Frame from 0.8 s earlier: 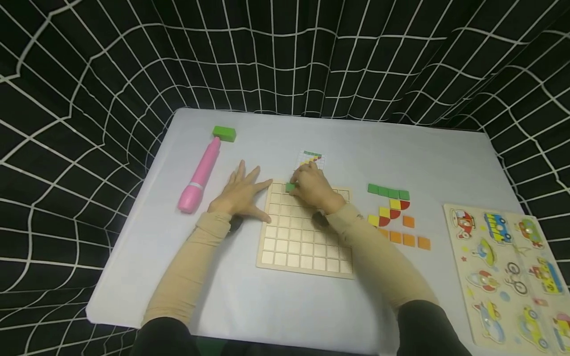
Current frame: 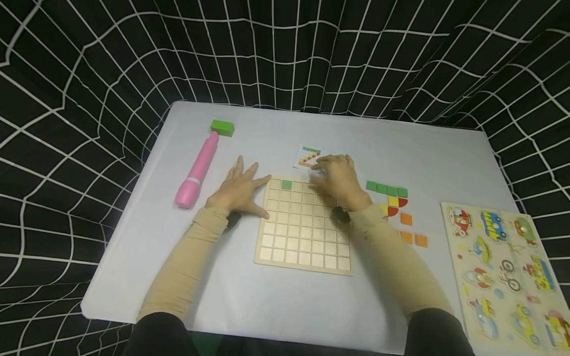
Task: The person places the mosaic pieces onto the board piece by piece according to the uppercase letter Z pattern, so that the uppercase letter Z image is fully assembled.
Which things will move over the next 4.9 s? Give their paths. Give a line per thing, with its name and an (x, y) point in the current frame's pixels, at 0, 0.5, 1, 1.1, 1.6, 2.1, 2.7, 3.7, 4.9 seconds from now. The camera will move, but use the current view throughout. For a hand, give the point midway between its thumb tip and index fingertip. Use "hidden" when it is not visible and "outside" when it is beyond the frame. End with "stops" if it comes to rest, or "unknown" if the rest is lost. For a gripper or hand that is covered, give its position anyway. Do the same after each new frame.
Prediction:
green square tile: (371, 186) (371, 186) (369, 184) (366, 183) (326, 180) (298, 184) stops
green square tile: (381, 189) (381, 189) (381, 189) (381, 189) (381, 189) (381, 189) (381, 189) (381, 189) (346, 180)
right hand: (318, 175) (374, 181) (376, 186) (373, 185) (334, 181) (305, 188) (302, 187) (381, 185) (353, 182)

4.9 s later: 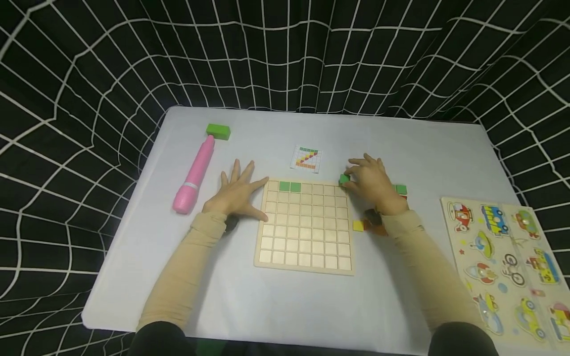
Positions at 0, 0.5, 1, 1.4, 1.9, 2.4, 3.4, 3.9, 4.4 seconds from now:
green square tile: (344, 179) (307, 186) stops
green square tile: (390, 188) (390, 188) (390, 188) (390, 188) (389, 188) (389, 188) (388, 185) (359, 181) (324, 186)
right hand: (351, 181) (314, 190) (311, 189) (330, 181) (375, 182) (395, 187) (394, 187) (367, 182) (330, 188)

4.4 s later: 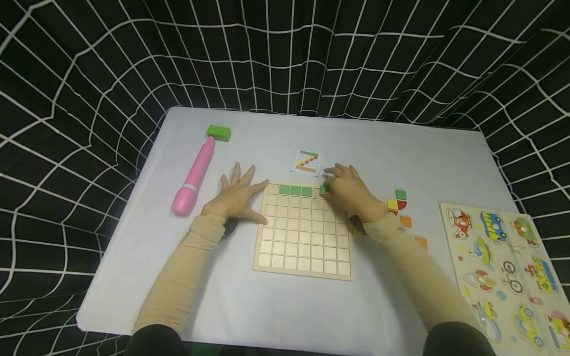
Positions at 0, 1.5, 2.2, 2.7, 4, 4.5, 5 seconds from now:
green square tile: (401, 195) hidden (401, 192) (378, 185) (330, 193) stops
right hand: (331, 192) (395, 190) (408, 194) (384, 188) (342, 193) (384, 194) (405, 206)

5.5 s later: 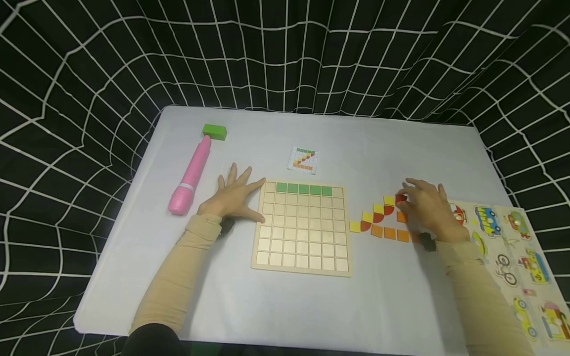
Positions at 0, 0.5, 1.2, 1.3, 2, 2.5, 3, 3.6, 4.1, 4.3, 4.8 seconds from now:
red quarter-circle tile: (400, 198) (365, 194) (328, 201) stops
yellow square tile: (389, 200) (389, 200) (389, 200) (389, 200) (389, 200) (389, 200) (388, 199) (381, 191) (332, 192) (318, 197) (314, 199)
right hand: (403, 202) (371, 197) (332, 203) (332, 203) (344, 199) (383, 196) (395, 200) (387, 196) (341, 194) (327, 199) (322, 202)

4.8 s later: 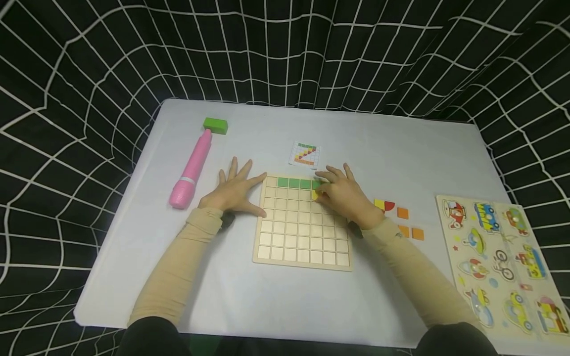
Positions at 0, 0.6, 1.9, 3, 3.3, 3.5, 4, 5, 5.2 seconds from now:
red quarter-circle tile: (389, 206) hidden (391, 205) (318, 202) stops
right hand: (323, 197) (351, 192) (394, 208) (323, 206) (321, 208) (320, 208) (322, 207) (377, 202) (384, 204)

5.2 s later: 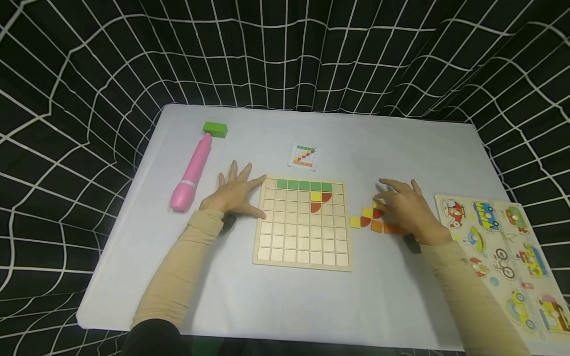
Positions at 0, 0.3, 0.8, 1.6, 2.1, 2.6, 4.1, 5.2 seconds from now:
yellow square tile: (376, 205) (376, 203) (376, 201) (320, 198) (303, 206) stops
red quarter-circle tile: (378, 214) (378, 214) (378, 214) (378, 214) (378, 214) (378, 214) (378, 212) (306, 215)
right hand: (382, 204) (384, 206) (383, 204) (330, 198) (310, 208) (316, 206) (382, 216) (312, 220)

